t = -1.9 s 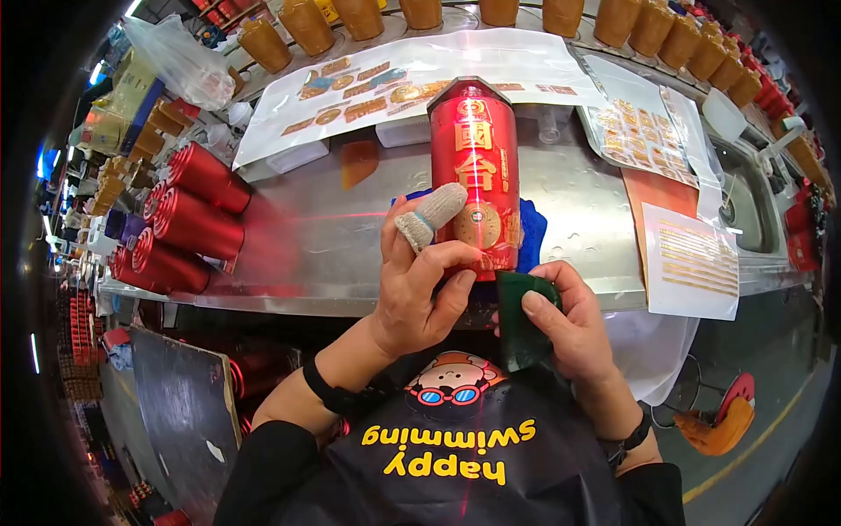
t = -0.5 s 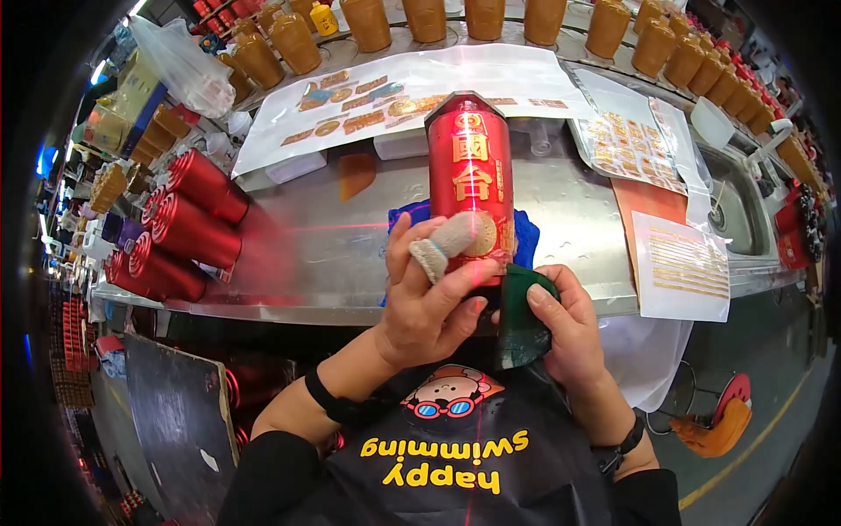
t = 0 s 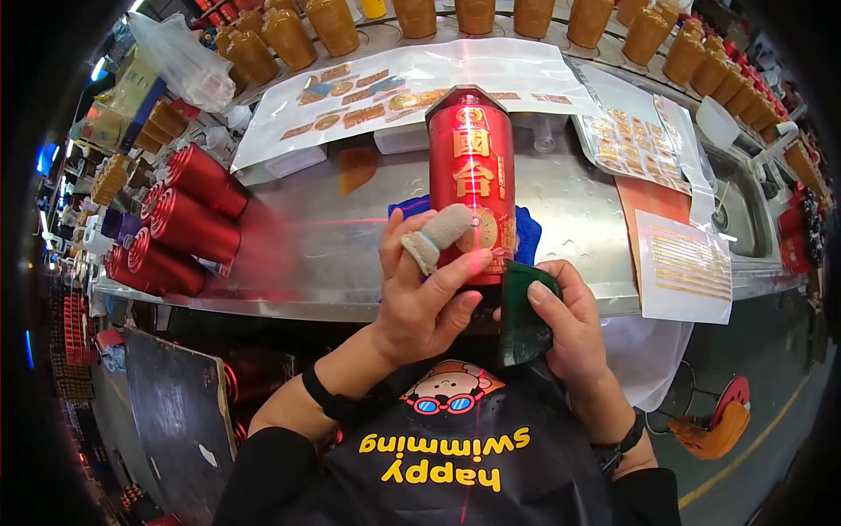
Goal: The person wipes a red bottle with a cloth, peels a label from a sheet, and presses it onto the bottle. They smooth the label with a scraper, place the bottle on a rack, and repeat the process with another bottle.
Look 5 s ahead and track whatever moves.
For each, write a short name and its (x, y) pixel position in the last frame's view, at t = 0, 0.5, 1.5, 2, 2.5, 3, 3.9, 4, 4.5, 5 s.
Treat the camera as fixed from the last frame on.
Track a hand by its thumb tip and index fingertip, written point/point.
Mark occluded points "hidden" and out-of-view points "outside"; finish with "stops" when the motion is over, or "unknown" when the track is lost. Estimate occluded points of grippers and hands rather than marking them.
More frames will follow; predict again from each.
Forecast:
red bottle with gold lettering: (472, 185) (471, 188) (463, 191) (462, 186) (461, 188) (453, 189) (444, 185) (446, 187) (454, 185) (463, 187)
green plastic scraper: (527, 313) (554, 294) (541, 256) (534, 228) (517, 213) (530, 186) (441, 174) (461, 168) (527, 206) hidden
gold label decal: hidden hidden (437, 224) (437, 224) (446, 226) (455, 227) stops
left hand: (478, 293)/(491, 264) (466, 287)/(442, 216) (471, 267)/(423, 182) (449, 258)/(417, 181) (452, 236)/(421, 175) (413, 226)/(415, 182) (426, 232)/(424, 204) (428, 232)/(424, 214) (435, 217)/(430, 221) (423, 213)/(418, 225)
right hand: (534, 286)/(526, 277) (560, 274)/(560, 259) (535, 263)/(538, 231) (544, 231)/(521, 197) (499, 274)/(486, 213) (517, 174)/(509, 150) (434, 184)/(413, 165) (458, 167)/(441, 144) (518, 212)/(521, 173) (470, 233)/(510, 159)

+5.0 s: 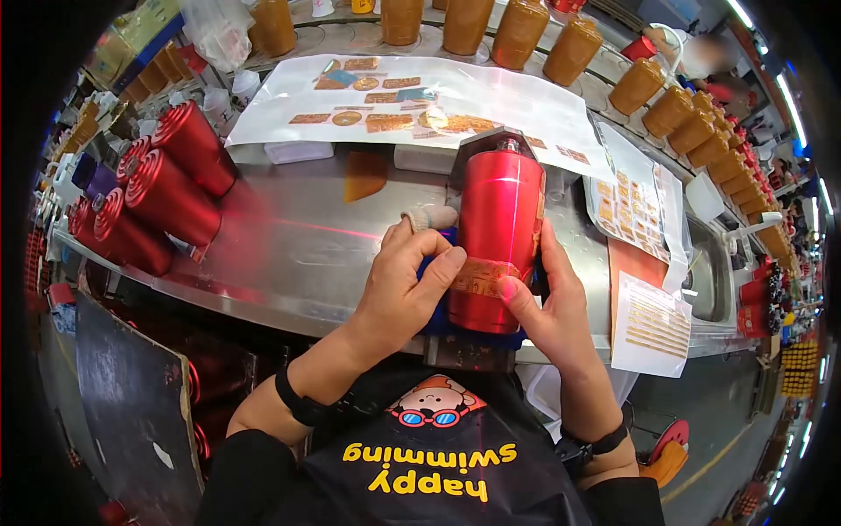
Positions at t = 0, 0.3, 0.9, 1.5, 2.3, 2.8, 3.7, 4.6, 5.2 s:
red bottle with gold lettering: (498, 238) (497, 238) (496, 238) (497, 239) (498, 239) (500, 237) (511, 240) (518, 242) (521, 243)
left hand: (456, 257)/(443, 264) (462, 267)/(447, 271) (463, 275)/(450, 276) (461, 275)/(452, 278) (481, 329)/(474, 251) (481, 327)/(454, 236) (476, 300)/(455, 218) (499, 267)/(508, 237) (508, 262)/(518, 235)
right hand: (497, 285)/(542, 218) (496, 281)/(541, 216) (494, 284)/(539, 216) (505, 275)/(539, 219) (541, 260)/(541, 221) (550, 279)/(558, 237) (552, 310)/(555, 297) (542, 298)/(536, 283) (553, 290)/(546, 284)

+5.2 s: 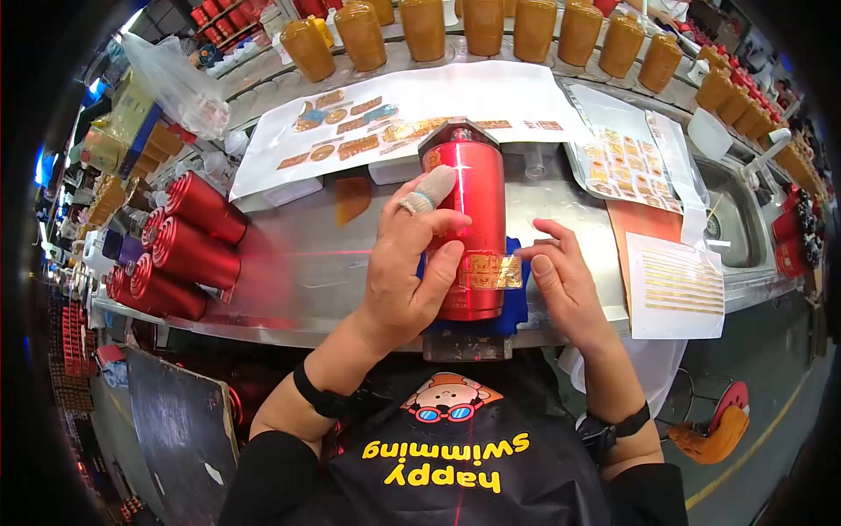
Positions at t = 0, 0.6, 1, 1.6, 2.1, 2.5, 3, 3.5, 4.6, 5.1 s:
green plastic scraper: (547, 246) (547, 252) (544, 256) (543, 256) (540, 259) (538, 262) (537, 265) (538, 268) (546, 281) (537, 286)
gold label decal: (493, 271) (493, 270) (488, 270) (490, 269) (484, 269) (484, 268) (484, 268) (472, 269) (472, 269) (464, 268)
left hand: (455, 247)/(459, 219) (470, 258)/(430, 189) (469, 252)/(425, 185) (471, 259)/(426, 185) (457, 250)/(428, 187) (467, 255)/(426, 187) (472, 259)/(424, 188) (481, 327)/(427, 228) (483, 323)/(449, 230) (466, 250)/(423, 189)
right hand: (527, 266)/(524, 262) (519, 268)/(524, 267) (516, 267)/(523, 268) (514, 265)/(522, 268) (512, 263)/(518, 267) (508, 265)/(514, 267) (507, 266)/(513, 271) (514, 266)/(517, 262) (549, 263)/(549, 243) (540, 270)/(538, 249)

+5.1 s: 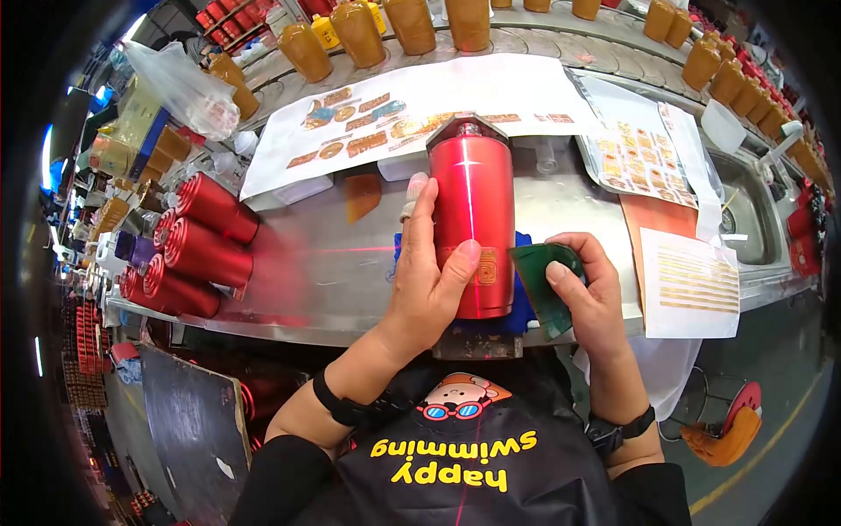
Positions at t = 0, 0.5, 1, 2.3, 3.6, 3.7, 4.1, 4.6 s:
green plastic scraper: (547, 284) (544, 281) (543, 281) (546, 251) (540, 269) (544, 267) (551, 255) (523, 246)
left hand: (473, 247)/(430, 185) (475, 248)/(429, 184) (478, 255)/(428, 182) (474, 331)/(426, 245) (458, 250)/(467, 228) (456, 252)/(469, 230) (473, 256)/(480, 243) (448, 259)/(432, 212)
right hand: (550, 267)/(549, 246) (550, 262)/(547, 242) (548, 263)/(546, 244) (533, 247)/(537, 218) (537, 253)/(532, 227) (539, 253)/(533, 228) (549, 247)/(539, 222) (494, 255)/(503, 259)

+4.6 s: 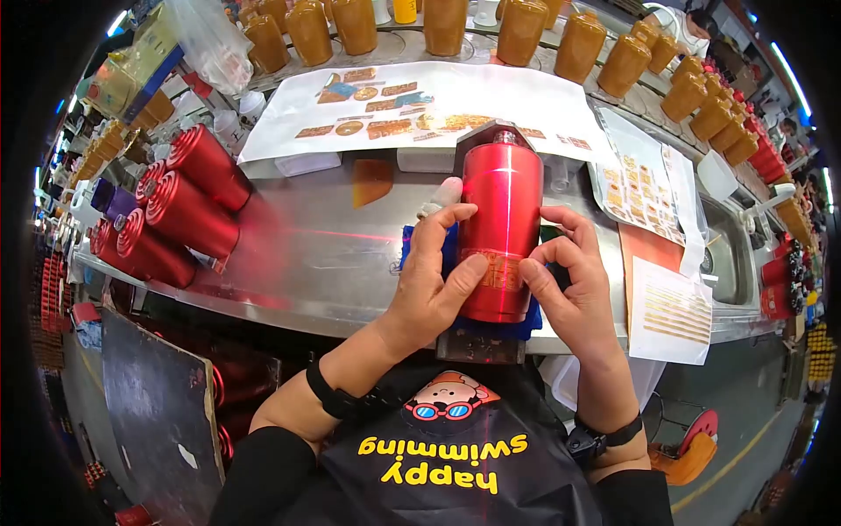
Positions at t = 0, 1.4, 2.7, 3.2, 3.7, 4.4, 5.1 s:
green plastic scraper: (555, 259) (535, 336) (555, 273) (540, 279) (589, 287) (516, 338) (568, 271)
gold label decal: (495, 271) (512, 274) stops
left hand: (480, 261)/(468, 211) (487, 317)/(459, 228) (489, 316)/(488, 260) (472, 315)/(496, 301) (518, 334)/(537, 294) (486, 314)/(445, 219) (508, 306)/(451, 195)
right hand: (525, 264)/(532, 269) (526, 316)/(517, 285) (552, 272)/(554, 260) (540, 294)/(550, 277) (590, 278)/(592, 272) (521, 326)/(514, 297) (570, 248)/(569, 240)

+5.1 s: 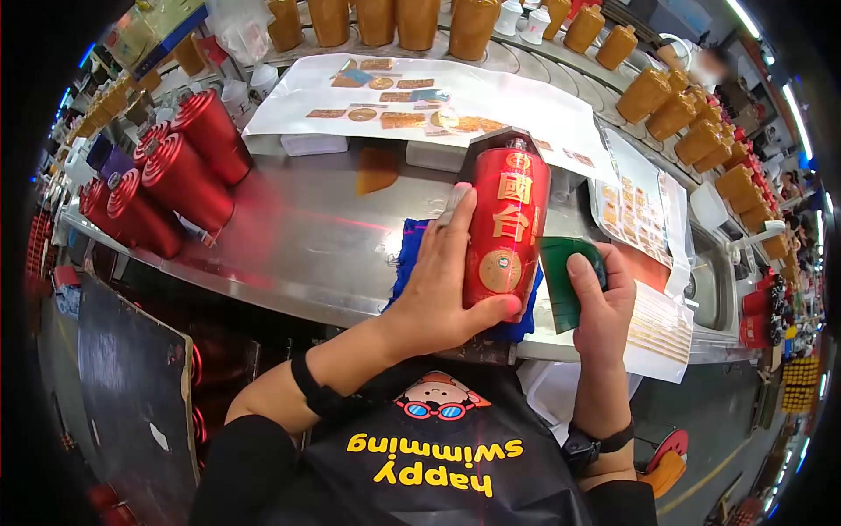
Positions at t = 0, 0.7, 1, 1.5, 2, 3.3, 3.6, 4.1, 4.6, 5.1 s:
green plastic scraper: (570, 279) (559, 284) (560, 286) (562, 286) (564, 282) (562, 286) (569, 287) (567, 293) stops
left hand: (511, 307)/(467, 192) (520, 263)/(473, 180) (514, 262)/(472, 181) (499, 255)/(468, 189) (517, 273)/(476, 190) (516, 318)/(470, 199) (505, 328)/(493, 215) (500, 325)/(476, 216) (494, 325)/(467, 216) (495, 328)/(466, 215)
right hand: (575, 257)/(573, 249) (566, 265)/(562, 259) (567, 267)/(563, 260) (568, 266)/(565, 260) (572, 263)/(570, 256) (569, 266)/(568, 260) (576, 266)/(572, 260) (575, 271)/(572, 264) (570, 277)/(567, 268) (566, 280)/(563, 269)

